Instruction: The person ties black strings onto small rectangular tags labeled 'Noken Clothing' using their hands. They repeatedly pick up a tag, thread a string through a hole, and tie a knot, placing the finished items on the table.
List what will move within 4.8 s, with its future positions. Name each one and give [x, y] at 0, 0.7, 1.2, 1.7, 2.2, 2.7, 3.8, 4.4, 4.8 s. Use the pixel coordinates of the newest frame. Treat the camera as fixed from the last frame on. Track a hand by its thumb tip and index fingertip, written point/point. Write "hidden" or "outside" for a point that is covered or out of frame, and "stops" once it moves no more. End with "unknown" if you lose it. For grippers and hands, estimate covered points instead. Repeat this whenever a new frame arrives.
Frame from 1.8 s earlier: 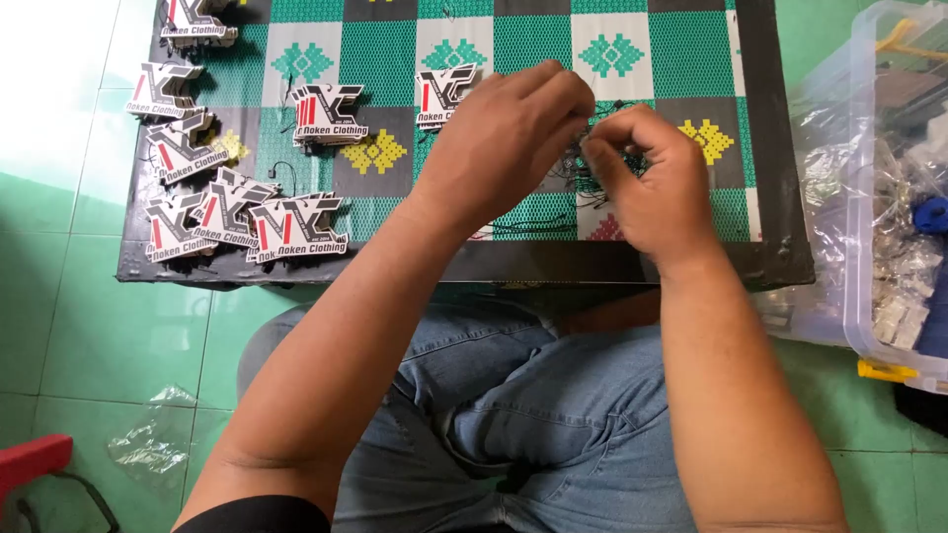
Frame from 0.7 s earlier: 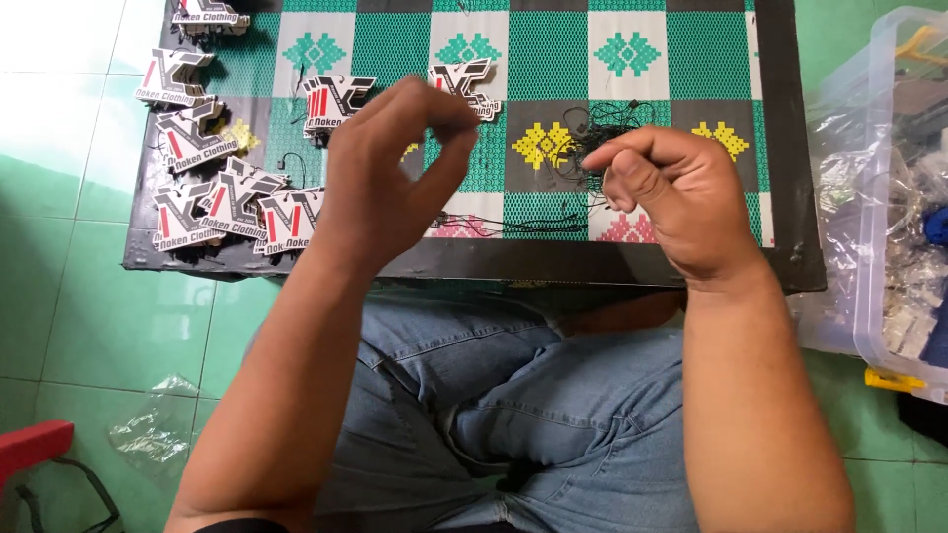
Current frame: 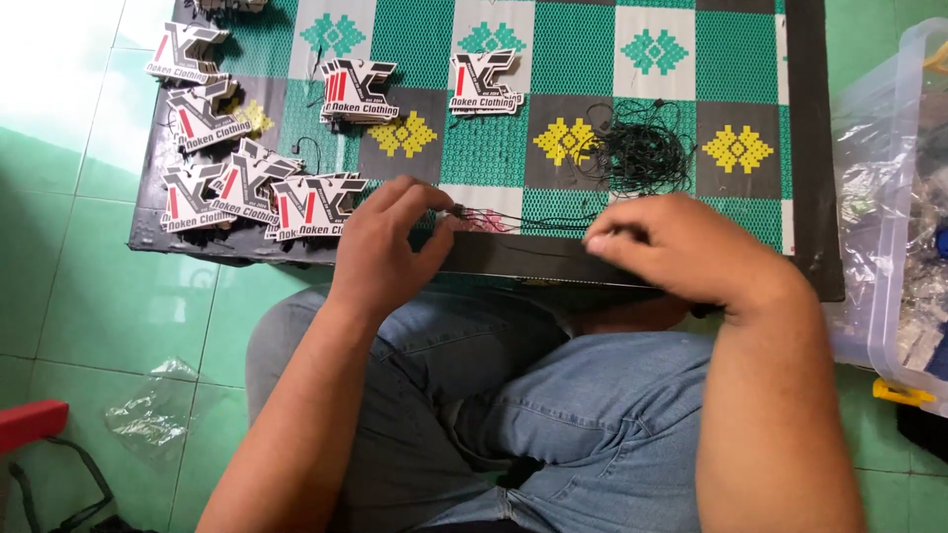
black tag string: hidden hidden hidden [611, 157] [596, 168] [557, 182] [506, 211] [517, 210] [522, 222]
left hand: [449, 218]/[445, 206] [531, 242]/[539, 197] [497, 184]/[494, 175] [518, 190]/[514, 182] [559, 223]/[550, 170] [525, 213]/[531, 191] [480, 214]/[481, 210] [467, 212]/[469, 204] [461, 205]/[471, 177]
right hand: [591, 244]/[585, 250] [620, 190]/[615, 192] [634, 196]/[606, 177] [630, 164]/[626, 159] [648, 145]/[666, 139] [627, 177]/[634, 150] [568, 224]/[560, 231] [585, 221]/[585, 229] [627, 179]/[622, 168]

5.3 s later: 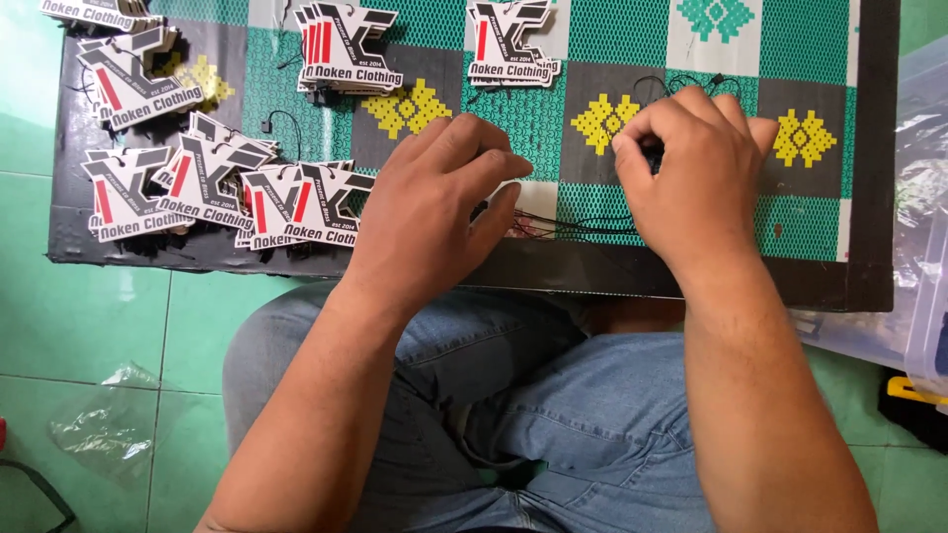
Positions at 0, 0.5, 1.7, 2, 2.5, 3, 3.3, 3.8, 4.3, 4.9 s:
black tag string: [630, 133] [634, 133] [641, 111] [649, 142] [574, 198] [546, 185] [533, 168] [530, 189] [535, 216] [548, 221]
left hand: [520, 187]/[521, 168] [525, 183]/[525, 168] [528, 186]/[528, 171] [549, 190]/[556, 160] [563, 195]/[565, 163] [534, 173]/[527, 181] [505, 167]/[497, 180] [485, 161]/[483, 169] [477, 217]/[477, 207] [486, 196]/[486, 173]
right hand: [621, 139]/[629, 149] [649, 113]/[652, 122] [644, 105]/[648, 108] [679, 87]/[682, 99] [575, 160]/[592, 147] [548, 193]/[553, 169] [569, 190]/[565, 182] [580, 209]/[574, 200] [598, 217]/[597, 217] [704, 105]/[698, 80]

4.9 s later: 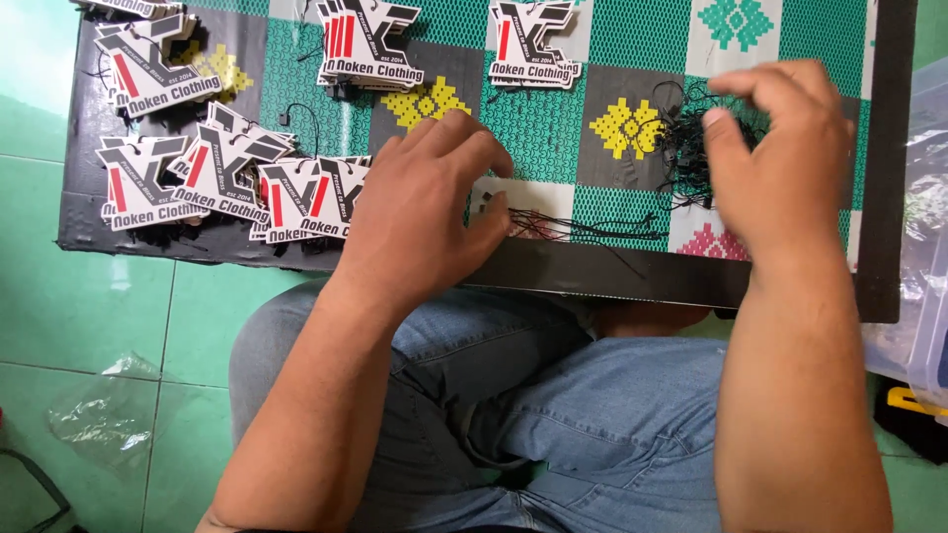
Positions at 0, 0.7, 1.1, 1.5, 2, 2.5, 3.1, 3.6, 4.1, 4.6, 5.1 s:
black tag string: hidden [725, 103] [724, 110] [824, 74] [652, 154] [585, 197] [562, 207] [555, 193] [555, 222] [566, 226] hidden
left hand: [501, 197]/[502, 174] [512, 199]/[516, 184] [508, 197]/[518, 183] [516, 189]/[520, 179] [566, 198]/[560, 161] [564, 204]/[592, 188] [565, 198]/[552, 197] [501, 184]/[494, 177] [496, 210]/[483, 207] [506, 201]/[495, 191] [519, 201]/[513, 192]
right hand: [718, 113]/[714, 88] [742, 94]/[743, 93] [744, 103]/[744, 102] [880, 42]/[891, 34] [659, 135]/[662, 127] [576, 204]/[597, 160] [557, 222]/[547, 152] [602, 211]/[599, 210] [621, 239]/[619, 248] [654, 179]/[652, 146] [668, 126]/[672, 133]

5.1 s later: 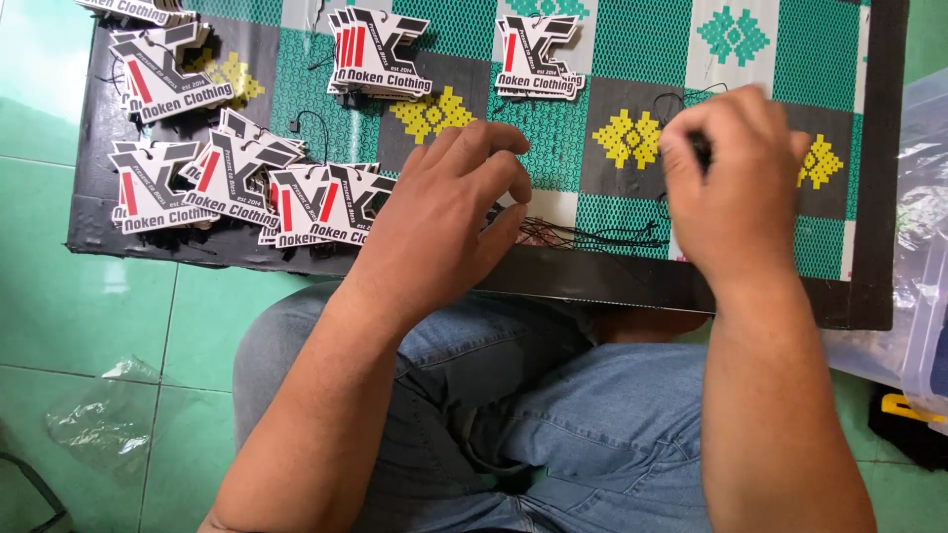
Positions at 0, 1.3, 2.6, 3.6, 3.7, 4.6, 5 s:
black tag string: [670, 126] [748, 77] [626, 132] [621, 161] [599, 170] [582, 187] [614, 202]
left hand: [524, 206]/[519, 197] [588, 204]/[591, 158] [584, 151]/[578, 150] [603, 169]/[598, 161] [583, 176]/[577, 164] [513, 170]/[499, 172] [613, 222]/[611, 190]
right hand: [668, 134]/[672, 142] [858, 38]/[892, 10] [691, 94]/[720, 76] [646, 133]/[645, 145] [656, 151]/[618, 158] [666, 199]/[653, 190] [608, 186]/[609, 175]

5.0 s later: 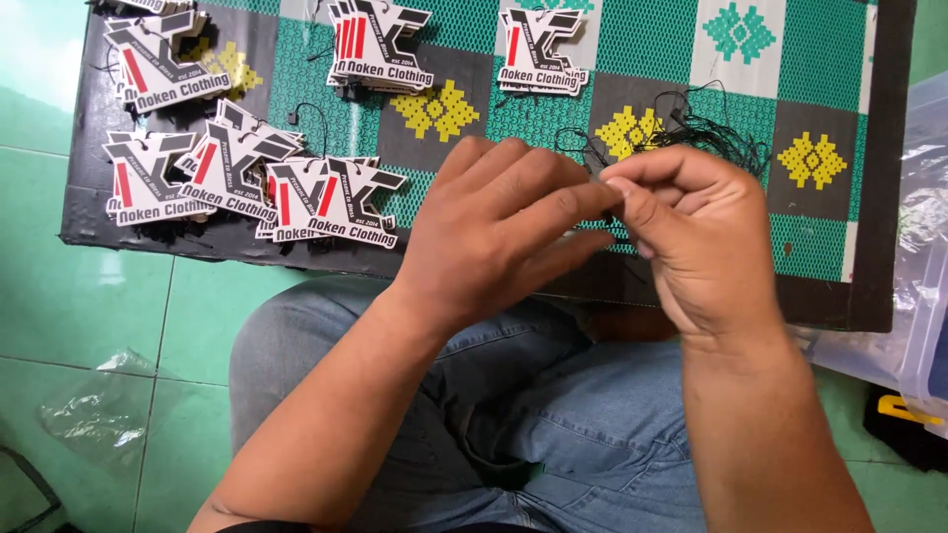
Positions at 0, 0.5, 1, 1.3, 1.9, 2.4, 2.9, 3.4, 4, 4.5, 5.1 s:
black tag string: [615, 200] [592, 205] [573, 190] [571, 230] [572, 233] hidden hidden hidden hidden hidden hidden
black tag string: hidden hidden hidden hidden [609, 168] [617, 165] [610, 165] [603, 146] [618, 140] [627, 157] [582, 223]
left hand: [614, 220]/[612, 188] [607, 208]/[582, 204] [530, 172]/[513, 178] [498, 207]/[490, 216] [512, 216]/[508, 202] [524, 192]/[510, 171] [597, 204]/[598, 146] [575, 187]/[578, 155] [600, 191]/[594, 121] [554, 180]/[563, 164] [520, 221]/[521, 214]
right hand: [609, 184]/[610, 173] [581, 214]/[565, 186] [633, 206]/[634, 221] [633, 233]/[634, 240] [612, 201]/[625, 183] [636, 163]/[640, 173] [622, 158]/[622, 160] [606, 146]/[604, 127] [637, 121]/[650, 120] [703, 130]/[733, 78] [648, 222]/[639, 221]

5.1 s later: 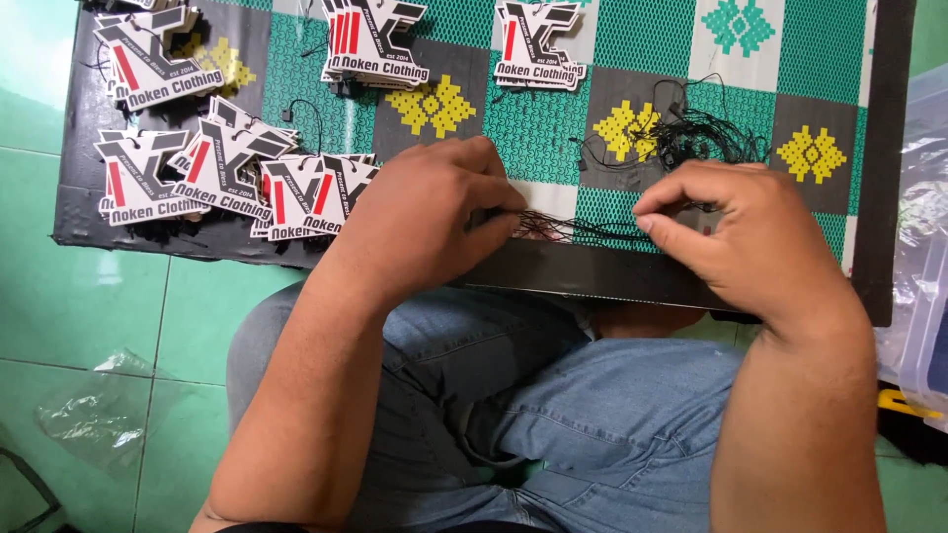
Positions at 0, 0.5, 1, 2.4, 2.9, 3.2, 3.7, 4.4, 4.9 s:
black tag string: [607, 161] [607, 161] [588, 163] [583, 160] [565, 189] [582, 221] [570, 226] hidden hidden
left hand: [518, 219]/[519, 212] [539, 196]/[533, 181] [545, 198]/[549, 182] [582, 189]/[578, 126] [514, 170]/[515, 166] [505, 198]/[507, 191] [527, 256]/[546, 201] [505, 227]/[520, 222] [529, 191]/[533, 177]
right hand: [647, 220]/[638, 218] [595, 164]/[603, 158] [592, 159]/[614, 143] [591, 155]/[600, 159] [624, 206]/[616, 204] [664, 235]/[650, 232] [596, 272]/[597, 207] [615, 253]/[621, 267] [593, 172]/[603, 157]

